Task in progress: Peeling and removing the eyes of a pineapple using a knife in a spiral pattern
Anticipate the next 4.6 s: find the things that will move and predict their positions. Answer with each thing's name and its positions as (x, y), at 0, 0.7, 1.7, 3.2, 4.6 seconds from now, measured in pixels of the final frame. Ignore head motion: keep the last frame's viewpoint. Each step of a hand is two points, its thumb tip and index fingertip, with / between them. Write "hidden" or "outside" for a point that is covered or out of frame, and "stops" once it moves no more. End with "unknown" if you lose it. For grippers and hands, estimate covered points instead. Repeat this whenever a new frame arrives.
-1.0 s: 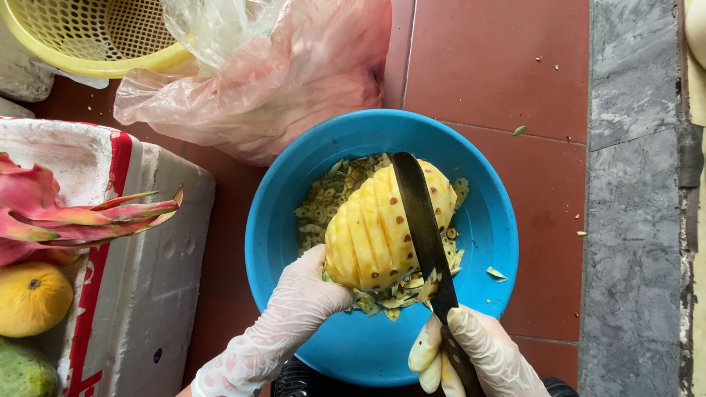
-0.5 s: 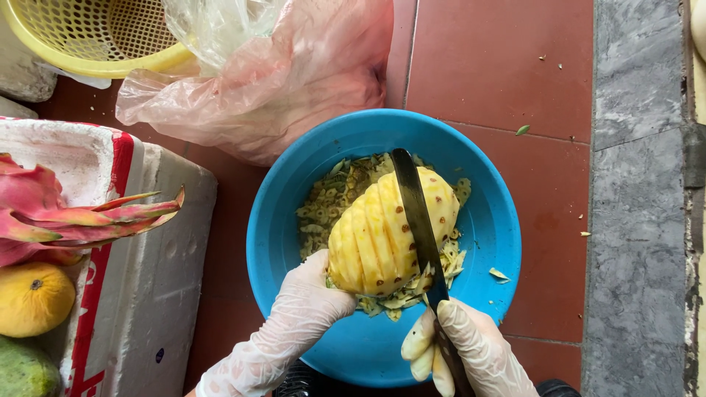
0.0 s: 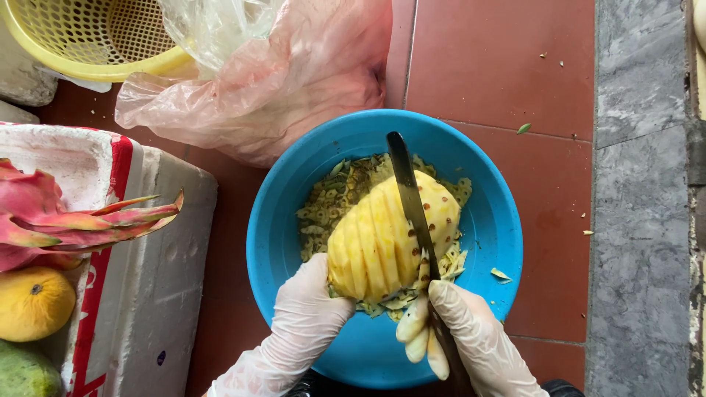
peeled yellow pineapple: (390, 235) (364, 220) (357, 210) (381, 227) (376, 216)
dark-bladed knife with wooden handle: (429, 262) (411, 261) (408, 260) (416, 253) (454, 257)
left hand: (352, 291)/(343, 265) (338, 269)/(318, 236) (330, 258)/(309, 228) (342, 262)/(333, 234) (351, 272)/(332, 236)
right hand: (438, 277)/(412, 319) (418, 313)/(410, 329) (407, 312)/(411, 326) (404, 318)/(401, 317) (472, 307)/(449, 305)

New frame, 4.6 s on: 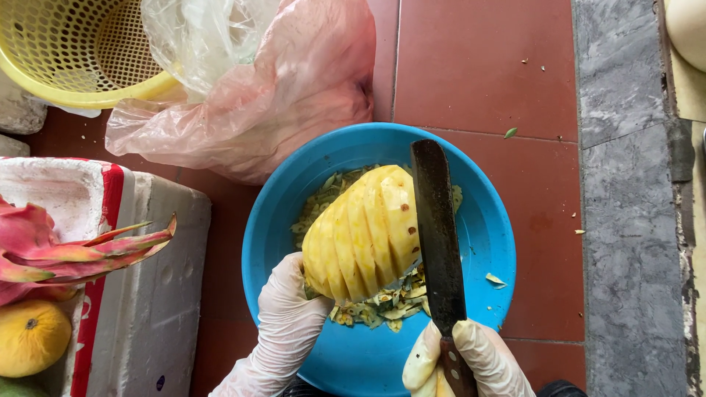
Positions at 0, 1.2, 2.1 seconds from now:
peeled yellow pineapple: (365, 233) (370, 245) (339, 228)
dark-bladed knife with wooden handle: (443, 270) (441, 255) (412, 290)
left hand: (343, 289)/(322, 255) (326, 274)/(326, 249) (317, 280)/(302, 251)
right hand: (463, 320)/(441, 318) (448, 276)/(404, 319) (421, 337)/(399, 362)

